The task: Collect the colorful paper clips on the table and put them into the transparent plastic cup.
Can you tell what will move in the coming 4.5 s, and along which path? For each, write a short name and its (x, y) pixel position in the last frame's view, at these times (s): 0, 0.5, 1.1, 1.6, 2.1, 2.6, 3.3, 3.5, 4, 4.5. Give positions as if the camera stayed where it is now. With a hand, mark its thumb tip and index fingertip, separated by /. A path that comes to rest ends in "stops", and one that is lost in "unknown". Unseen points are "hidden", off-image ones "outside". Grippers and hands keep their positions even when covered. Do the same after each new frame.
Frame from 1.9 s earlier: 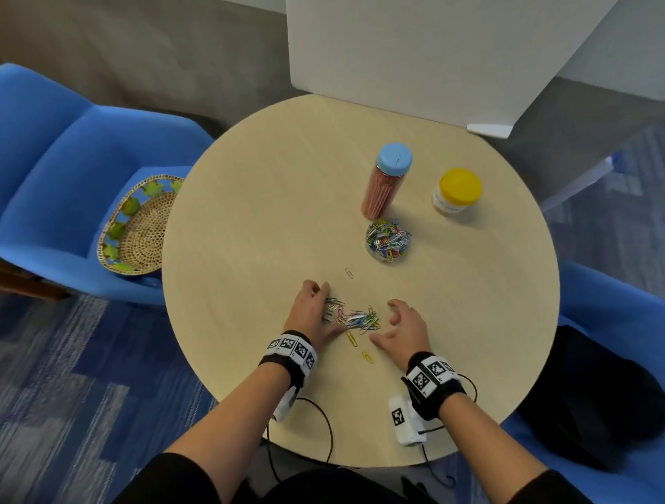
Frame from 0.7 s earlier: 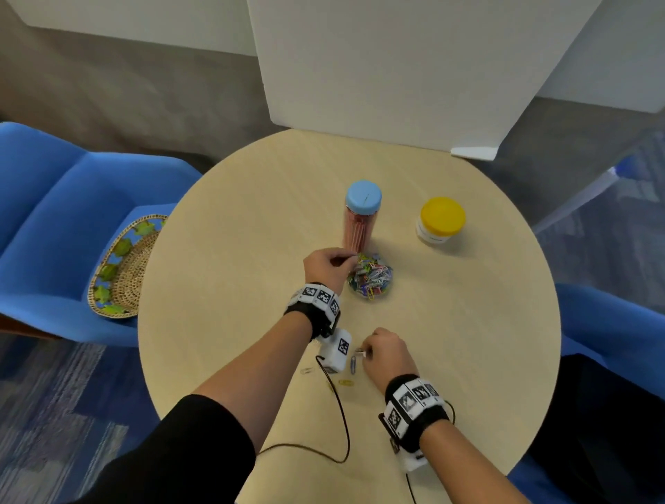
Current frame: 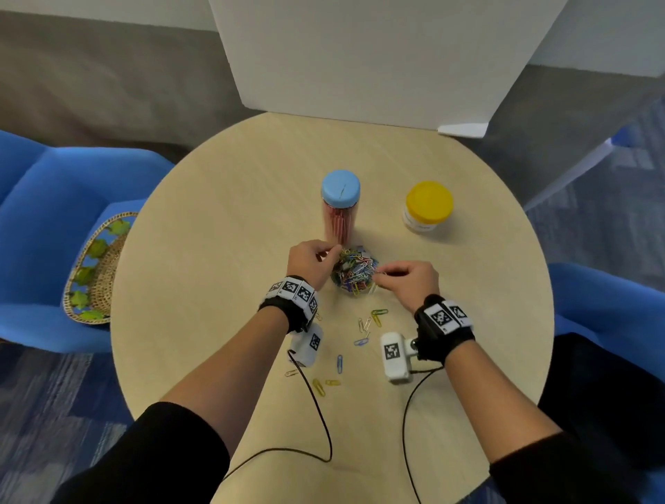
bunch of colorful paper clips: (366, 326) (366, 326) (366, 326) (323, 358) (326, 366) (327, 362) (336, 352) stops
left hand: (338, 245)/(337, 248) (318, 306)/(312, 292) (296, 381)/(301, 326) (297, 354)/(293, 323) (322, 391)/(315, 337) (319, 354)/(319, 353) (326, 264)/(323, 263) (337, 265)/(335, 265) (342, 271)/(339, 268) (324, 342)/(318, 316)
right hand: (373, 276)/(376, 271) (354, 264)/(353, 257) (397, 326)/(380, 306) (340, 394)/(346, 344) (326, 386)/(343, 339) (334, 369)/(332, 357) (346, 357)/(341, 356) (360, 344)/(359, 341) (372, 252)/(370, 247) (371, 253)/(369, 252)

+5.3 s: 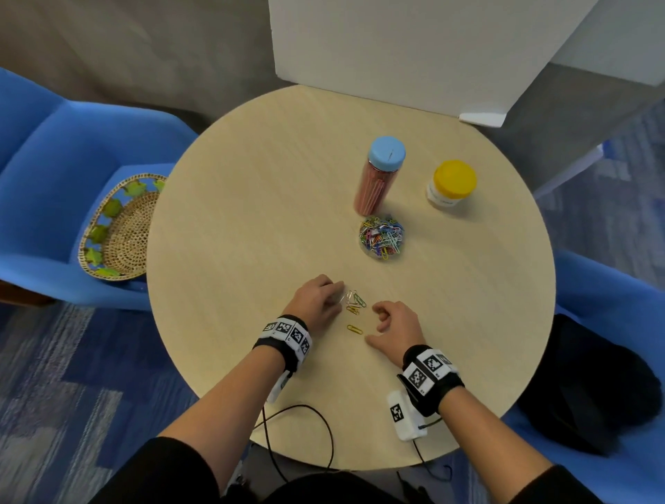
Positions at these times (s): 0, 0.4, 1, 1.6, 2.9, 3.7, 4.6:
bunch of colorful paper clips: (354, 302) (358, 311) (342, 297) (296, 287) (373, 217) hidden hidden
left hand: (340, 307)/(337, 295) (355, 313)/(358, 303) (336, 300)/(334, 298) (291, 297)/(288, 296) (370, 225)/(366, 223) (360, 226)/(361, 219) (355, 214)/(347, 208)
right hand: (366, 339)/(370, 312) (358, 325)/(370, 295) (347, 320)/(353, 286) (343, 333)/(327, 319) (362, 374)/(352, 354) (365, 323)/(356, 320) (378, 229)/(376, 225)

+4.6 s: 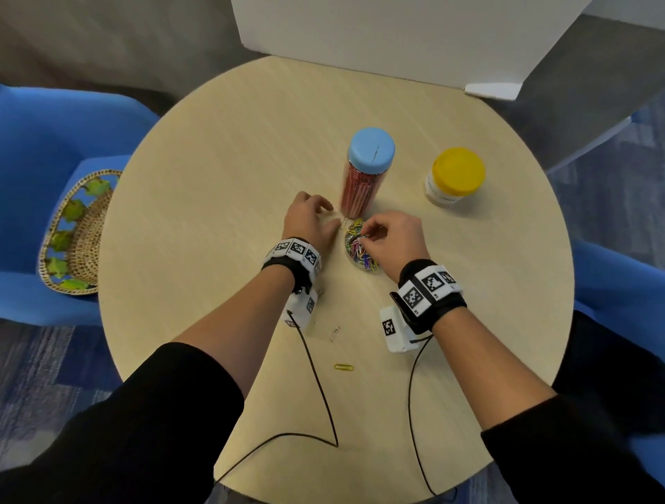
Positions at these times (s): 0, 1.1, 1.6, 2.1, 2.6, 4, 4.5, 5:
yellow paper clip: (344, 367) (339, 374) (344, 358) (405, 270) (399, 231) hidden hidden hidden
left hand: (339, 219)/(331, 210) (298, 258)/(295, 260) (307, 222)/(307, 211) (318, 211)/(311, 219) (344, 239)/(342, 242) (341, 250)/(343, 244) (352, 272)/(348, 271) (341, 237)/(336, 241)
right hand: (365, 239)/(362, 236) (364, 392)/(347, 373) (363, 356)/(354, 355) (404, 273)/(405, 258) (396, 239)/(398, 230) (410, 260)/(405, 256) (389, 295)/(401, 278) (392, 293)/(405, 253)

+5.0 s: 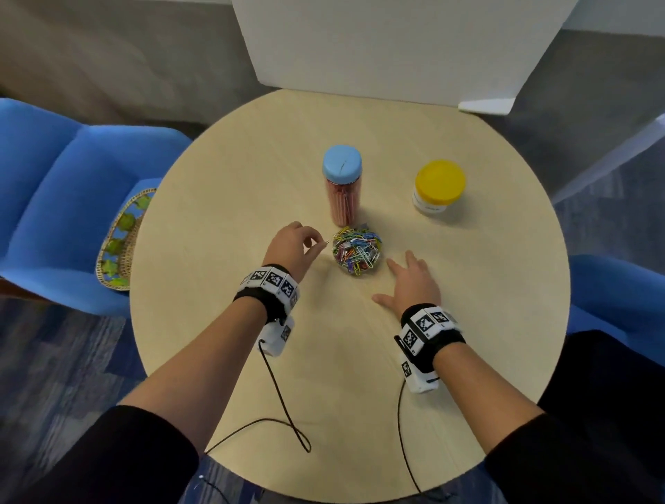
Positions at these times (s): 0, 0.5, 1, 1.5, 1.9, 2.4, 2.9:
left hand: (324, 241)/(320, 244) (342, 231)/(340, 233) (316, 245)/(327, 239) (319, 253)/(317, 255) (313, 261)/(310, 261) (333, 243)/(334, 241) (337, 258)/(336, 256)

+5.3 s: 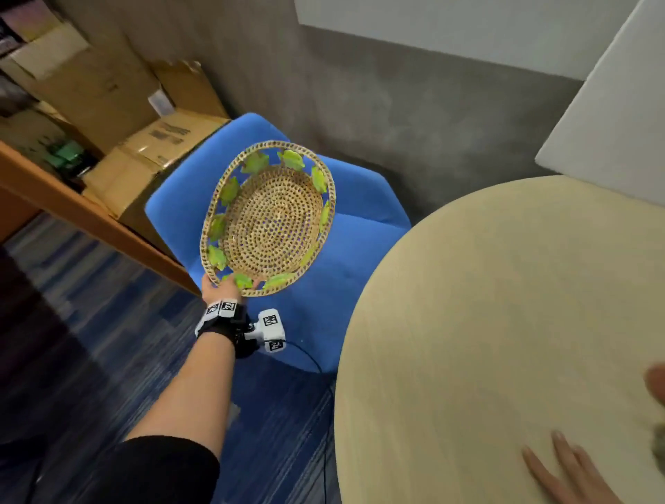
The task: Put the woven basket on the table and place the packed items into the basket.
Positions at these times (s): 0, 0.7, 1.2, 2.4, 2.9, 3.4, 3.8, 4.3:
woven basket with green leaves: (268, 218) outside outside outside stops
left hand: (236, 275)/(225, 268) (472, 453)/(477, 414) outside/(580, 495) outside outside outside outside outside
right hand: (524, 483)/(514, 412) outside outside outside outside outside outside outside

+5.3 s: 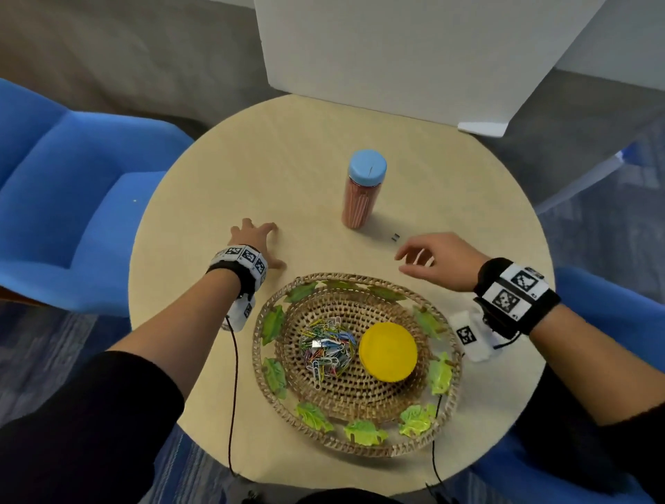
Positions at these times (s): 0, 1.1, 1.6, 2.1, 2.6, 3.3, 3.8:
woven basket with green leaves: (356, 363) (356, 363) (356, 363) (356, 363) (356, 363) (357, 360) (361, 235)
clear plastic cup of paper clips: (327, 349) (327, 349) (327, 349) (327, 349) (327, 349) (327, 349) (332, 254)
white jar with yellow lid: (388, 352) (388, 352) (388, 352) (388, 352) (388, 352) (388, 352) (393, 258)
tube of red sticks with blue lid: (363, 189) (360, 157) (352, 268) (358, 304) (360, 305) (362, 311) (367, 207)
dark paper clip: (396, 237) (424, 234) hidden hidden hidden hidden hidden
left hand: (286, 267)/(274, 228) (367, 169)/(355, 127) (352, 275)/(318, 234) (353, 311)/(322, 272) (338, 322)/(316, 283) (269, 334)/(269, 327) (270, 202)/(267, 197)
right hand: (400, 271)/(399, 262) (430, 236)/(426, 234) (422, 271)/(415, 269) (415, 324)/(422, 323) (334, 356)/(335, 353) (443, 346)/(450, 345) (449, 222)/(448, 224)

